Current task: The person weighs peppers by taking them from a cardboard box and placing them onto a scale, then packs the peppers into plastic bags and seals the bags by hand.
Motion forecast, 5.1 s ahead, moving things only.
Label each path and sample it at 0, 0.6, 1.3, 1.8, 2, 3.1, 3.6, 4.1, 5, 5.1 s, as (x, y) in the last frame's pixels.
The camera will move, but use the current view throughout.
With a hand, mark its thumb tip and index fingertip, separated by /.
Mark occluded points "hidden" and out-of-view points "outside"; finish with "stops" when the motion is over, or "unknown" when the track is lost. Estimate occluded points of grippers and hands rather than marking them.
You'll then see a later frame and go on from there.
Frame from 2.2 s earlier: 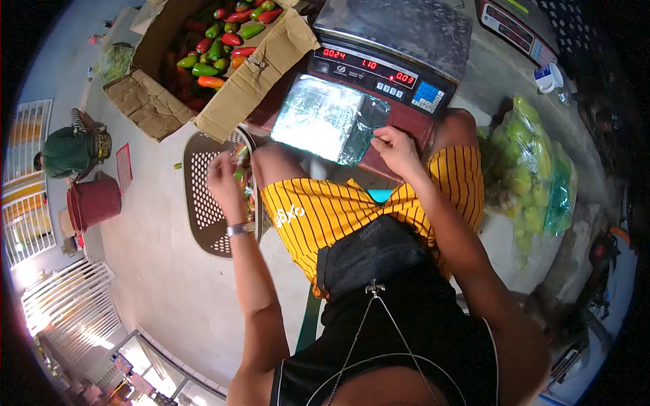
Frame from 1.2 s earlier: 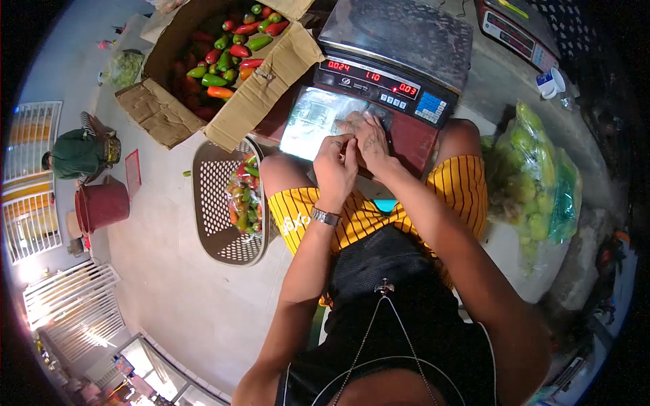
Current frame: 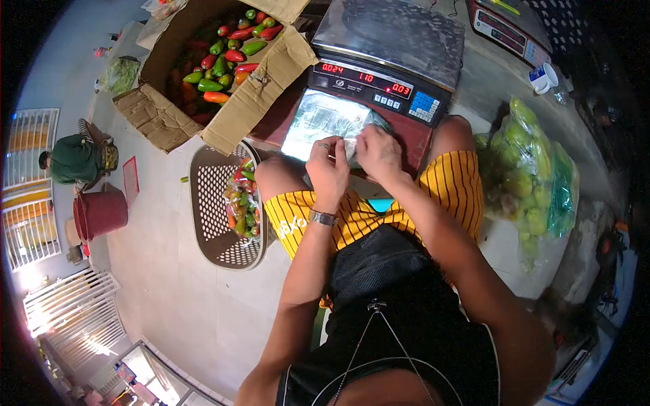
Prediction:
clear plastic bag: hidden hidden hidden (401, 152) (392, 147) (380, 143) (381, 143) (378, 149) (389, 135) (395, 134)
left hand: (340, 141)/(337, 140) (345, 147)/(342, 145) (342, 150)/(339, 148) (367, 156)/(355, 141) (361, 157)/(354, 141) (344, 134)/(338, 123) stops
right hand: (361, 136)/(366, 136) (350, 142)/(352, 134) (354, 143)/(352, 132) (424, 160)/(435, 144) (407, 156)/(410, 131) (406, 177)/(414, 175) (409, 167)/(418, 168) (402, 167)/(410, 166) (430, 155)/(433, 151) (439, 152)/(446, 149)

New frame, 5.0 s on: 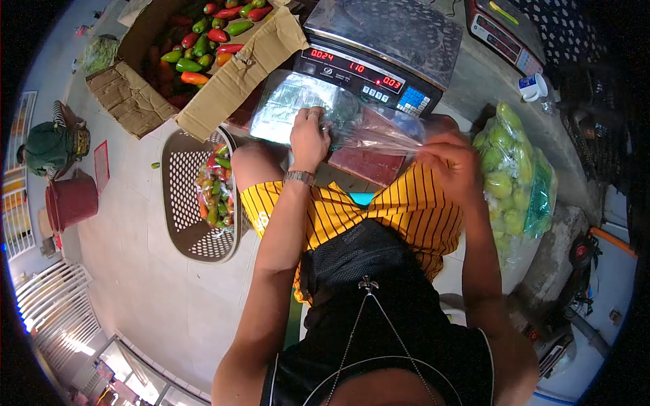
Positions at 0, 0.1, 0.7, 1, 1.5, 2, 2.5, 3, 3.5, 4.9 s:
clear plastic bag: (381, 130) (388, 129) (391, 129) (393, 128) (391, 114) (376, 76) (390, 93) (369, 107) (353, 108) (341, 153)
left hand: (326, 125)/(323, 112) (326, 125)/(323, 112) (365, 135)/(347, 107) (387, 144)/(378, 141) (395, 112)/(388, 99) (328, 70)/(329, 62) (363, 78)/(353, 74) (346, 104)/(344, 109) (336, 109)/(325, 119) (319, 132)/(317, 131)
right hand: (423, 154)/(426, 150) (432, 151)/(440, 149) (416, 136)/(425, 140) (416, 120)/(428, 129) (393, 90)/(402, 97) (443, 53)/(435, 48) (423, 53)/(417, 45) (391, 63)/(399, 58) (374, 75)/(389, 70) (357, 149)/(362, 133)

